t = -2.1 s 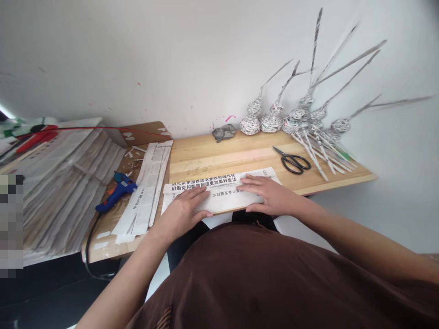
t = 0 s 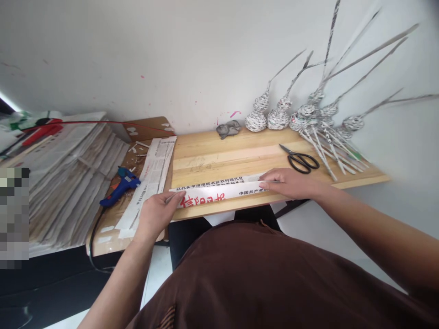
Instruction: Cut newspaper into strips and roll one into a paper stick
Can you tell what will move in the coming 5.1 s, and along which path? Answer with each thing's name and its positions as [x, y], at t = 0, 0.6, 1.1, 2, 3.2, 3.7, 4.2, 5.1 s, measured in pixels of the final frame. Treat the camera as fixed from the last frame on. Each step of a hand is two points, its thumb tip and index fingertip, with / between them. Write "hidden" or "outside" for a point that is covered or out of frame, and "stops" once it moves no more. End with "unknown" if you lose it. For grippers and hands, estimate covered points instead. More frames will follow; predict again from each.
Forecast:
left hand: [183, 192]/[182, 196] [181, 196]/[178, 199] [178, 195]/[177, 198] [172, 203]/[169, 214] [169, 212]/[181, 202] [201, 228]/[194, 199] [206, 227]/[193, 200] [217, 220]/[215, 189]
right hand: [260, 186]/[264, 191] [256, 187]/[265, 189] [232, 186]/[240, 190] [234, 188]/[242, 193] [229, 191]/[238, 191] stops

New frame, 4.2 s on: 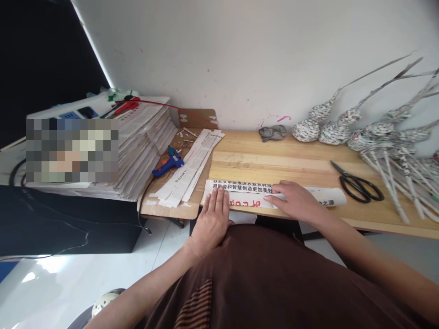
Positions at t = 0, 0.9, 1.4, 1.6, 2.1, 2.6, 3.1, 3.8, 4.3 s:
left hand: [233, 222]/[227, 193] [245, 220]/[252, 189] [242, 217]/[256, 192] [242, 218]/[255, 193] [242, 216]/[255, 193] [241, 217]/[260, 196] [251, 214]/[260, 189] [256, 221]/[265, 193] [260, 222]/[265, 194]
right hand: [266, 196]/[275, 200] [266, 197]/[274, 198] [295, 202]/[305, 205] [309, 203]/[321, 208] [325, 203]/[333, 208] [332, 204]/[337, 187] [333, 206]/[322, 198] [279, 193]/[277, 188] [268, 189]/[272, 186]

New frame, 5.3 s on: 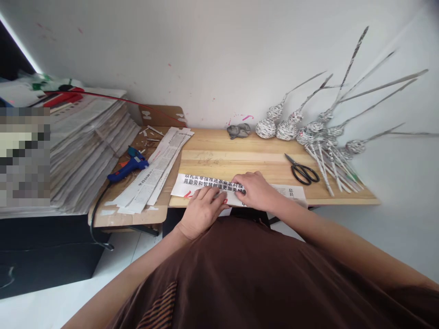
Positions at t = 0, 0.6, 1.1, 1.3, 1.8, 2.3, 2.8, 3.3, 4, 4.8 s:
left hand: [227, 207]/[226, 194] [223, 186]/[227, 180] [218, 195]/[219, 195] [216, 199]/[222, 193] [212, 201]/[221, 193] [213, 198]/[227, 188] [224, 206]/[227, 190] [226, 207]/[224, 188] [226, 214]/[229, 191] [207, 215]/[205, 191]
right hand: [237, 191]/[233, 186] [237, 188]/[233, 187] [245, 197]/[240, 197] [246, 200]/[238, 194] [247, 203]/[237, 193] [253, 194]/[240, 184] [255, 199]/[239, 192] [254, 198]/[239, 190] [239, 206]/[231, 192] [237, 210]/[229, 194]

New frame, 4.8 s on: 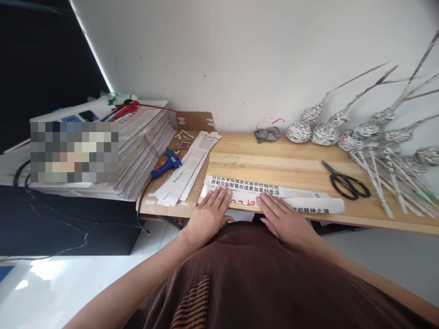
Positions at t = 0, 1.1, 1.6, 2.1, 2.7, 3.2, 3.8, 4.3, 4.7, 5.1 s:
left hand: [232, 218]/[232, 193] [210, 191]/[204, 185] [205, 191]/[203, 181] [201, 193]/[207, 191] [222, 217]/[228, 196] [231, 221]/[236, 198] [233, 215]/[231, 191] [225, 216]/[218, 187] [237, 212]/[232, 189] [247, 211]/[259, 197]

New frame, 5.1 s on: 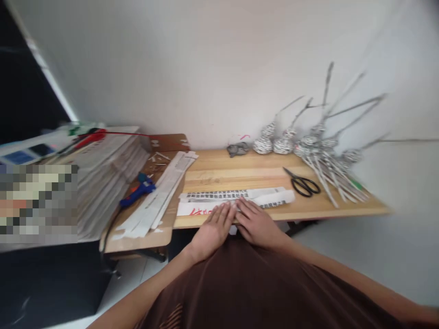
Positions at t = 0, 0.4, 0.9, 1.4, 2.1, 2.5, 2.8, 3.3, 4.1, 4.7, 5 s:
left hand: [226, 225]/[235, 208] [228, 226]/[236, 209] [230, 225]/[239, 209] [230, 229]/[240, 209] [233, 231]/[245, 209] [233, 229]/[244, 209] [227, 223]/[234, 210] [229, 228]/[235, 206] [233, 217]/[229, 211] [230, 209]/[231, 197] [230, 211]/[231, 197]
right hand: [240, 224]/[234, 211] [248, 228]/[242, 209] [244, 200]/[251, 200] [262, 195]/[273, 199] [288, 196]/[290, 196] [278, 205]/[272, 193] [228, 241]/[229, 203] [263, 229]/[265, 199] [263, 206]/[260, 190] [279, 202]/[274, 194] [282, 201]/[275, 194]

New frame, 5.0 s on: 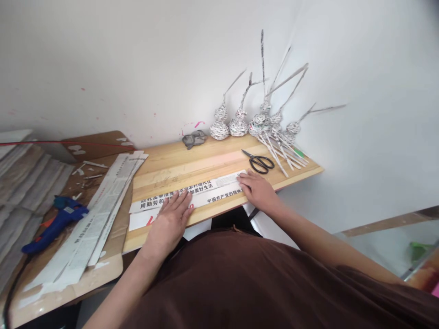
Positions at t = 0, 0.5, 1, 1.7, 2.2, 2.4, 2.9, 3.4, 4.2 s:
left hand: [190, 211]/[190, 195] [201, 228]/[194, 196] [198, 226]/[194, 196] [194, 235]/[185, 199] [168, 241]/[150, 207] [173, 244]/[157, 207] [167, 238]/[148, 220] [185, 209]/[186, 194] [186, 201]/[181, 188]
right hand: [241, 184]/[235, 179] [203, 224]/[197, 200] [240, 206]/[230, 189] [207, 214]/[201, 186] [209, 215]/[203, 186] unknown

